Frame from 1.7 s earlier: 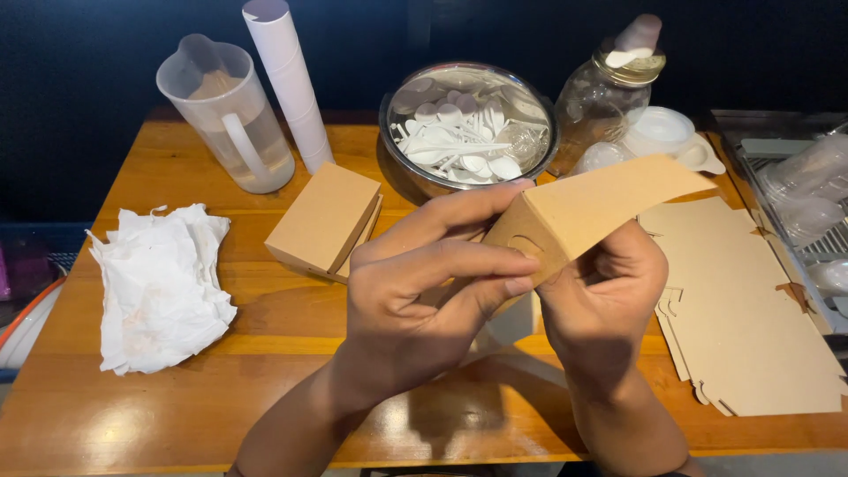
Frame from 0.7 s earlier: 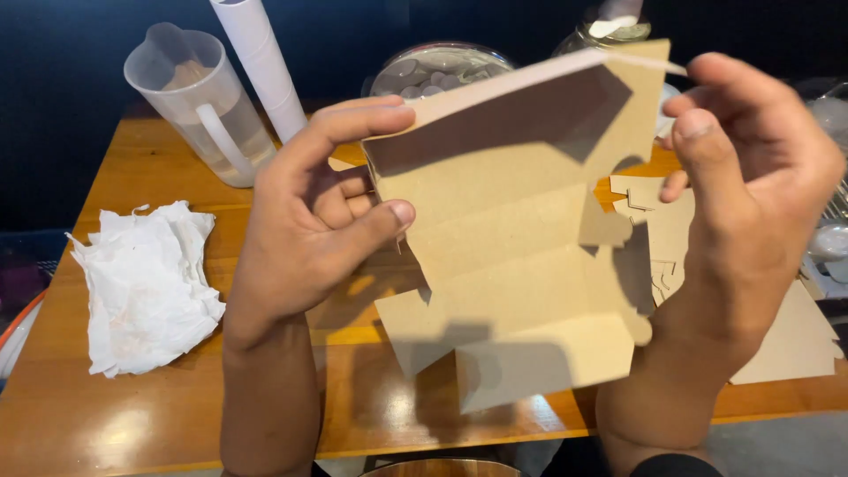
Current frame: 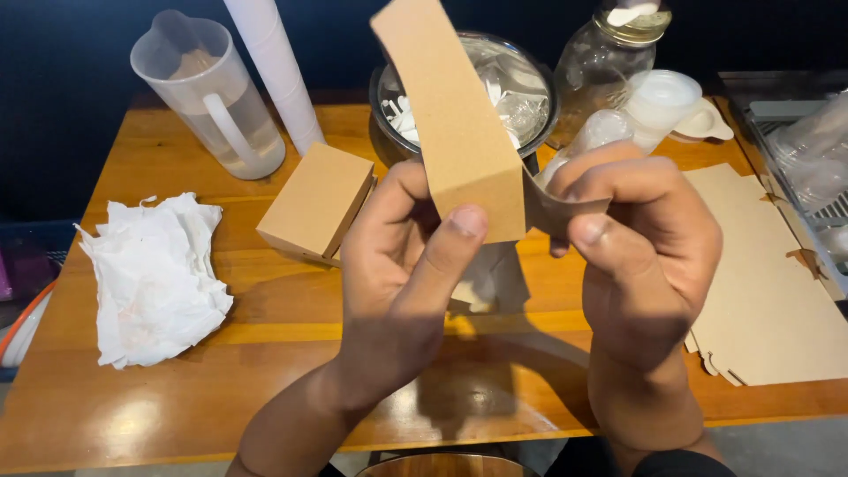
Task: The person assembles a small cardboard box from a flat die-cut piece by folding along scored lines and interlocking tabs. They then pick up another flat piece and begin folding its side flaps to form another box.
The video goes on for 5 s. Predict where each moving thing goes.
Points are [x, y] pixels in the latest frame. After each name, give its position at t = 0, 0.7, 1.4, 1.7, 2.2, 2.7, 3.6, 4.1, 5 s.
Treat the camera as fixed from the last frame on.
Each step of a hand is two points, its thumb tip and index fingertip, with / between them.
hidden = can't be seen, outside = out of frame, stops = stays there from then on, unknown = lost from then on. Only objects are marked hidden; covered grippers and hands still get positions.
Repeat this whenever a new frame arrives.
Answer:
partly folded brown cardboard box: [474, 166] [468, 156] [407, 185] [426, 211] [410, 207] [373, 172] [410, 168] [417, 174] [397, 173]
left hand: [473, 215]/[470, 202] [493, 245]/[464, 256] [532, 258]/[508, 232] [538, 286]/[515, 221] [511, 239]/[509, 225] [484, 215]/[476, 225] [503, 216]/[491, 225] [507, 231]/[507, 223] [479, 213]/[475, 217]
right hand: [582, 226]/[577, 216] [622, 254]/[581, 245] [545, 240]/[554, 220] [556, 222]/[568, 207] [551, 227]/[557, 213] [520, 223]/[547, 215] [530, 196]/[537, 199] [534, 205]/[564, 197] [499, 262]/[533, 192]

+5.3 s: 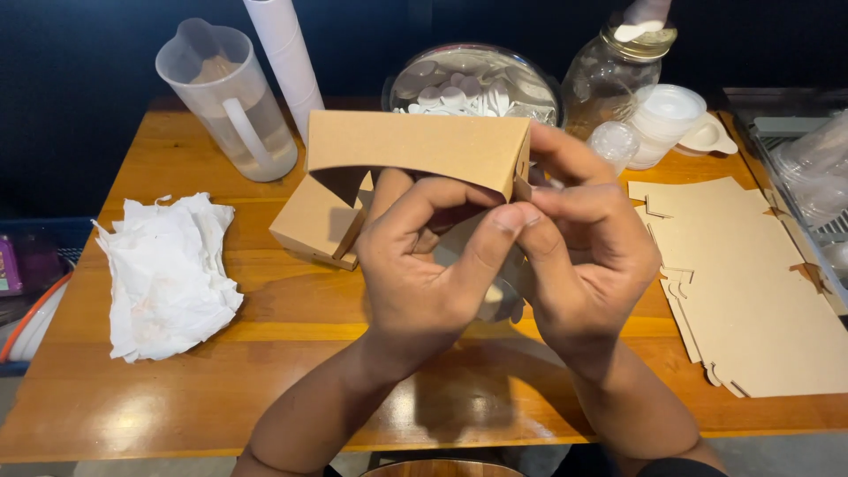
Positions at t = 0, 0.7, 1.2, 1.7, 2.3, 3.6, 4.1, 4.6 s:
partly folded brown cardboard box: [431, 156] [423, 172] [448, 130] [459, 163] [479, 182] [430, 164] [448, 154] [443, 158]
left hand: [516, 214]/[499, 204] [499, 206]/[500, 213] [457, 185]/[460, 178] [444, 171]/[443, 186] [450, 182]/[464, 190] [502, 197]/[505, 192] [501, 196]/[496, 200] [513, 206]/[509, 201]
right hand: [526, 211]/[533, 203] [512, 208]/[528, 198] [493, 208]/[480, 187] [482, 230]/[500, 214] [465, 257]/[563, 160] [539, 202]/[548, 190] [545, 196]/[530, 203] [553, 198]/[530, 211]

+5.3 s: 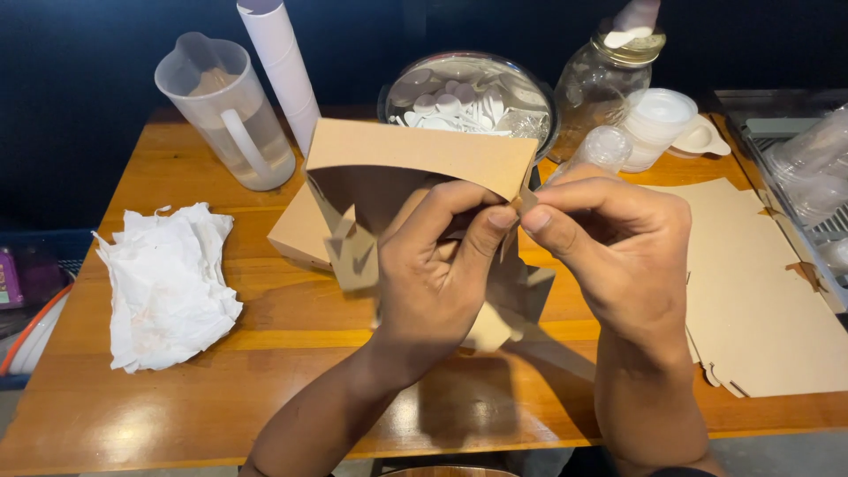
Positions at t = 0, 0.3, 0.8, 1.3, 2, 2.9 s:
partly folded brown cardboard box: [431, 166] [453, 162] [475, 180] [479, 205] [545, 164] [432, 190]
left hand: [504, 215]/[506, 202] [505, 213]/[499, 214] [492, 236]/[505, 234] [491, 225]/[507, 195] [573, 360]/[527, 169] [519, 222]/[518, 226]
right hand: [525, 215]/[530, 208] [516, 223]/[551, 179] [513, 248]/[583, 156] [491, 299]/[582, 187] [563, 212]/[559, 204] [548, 210]/[527, 178]

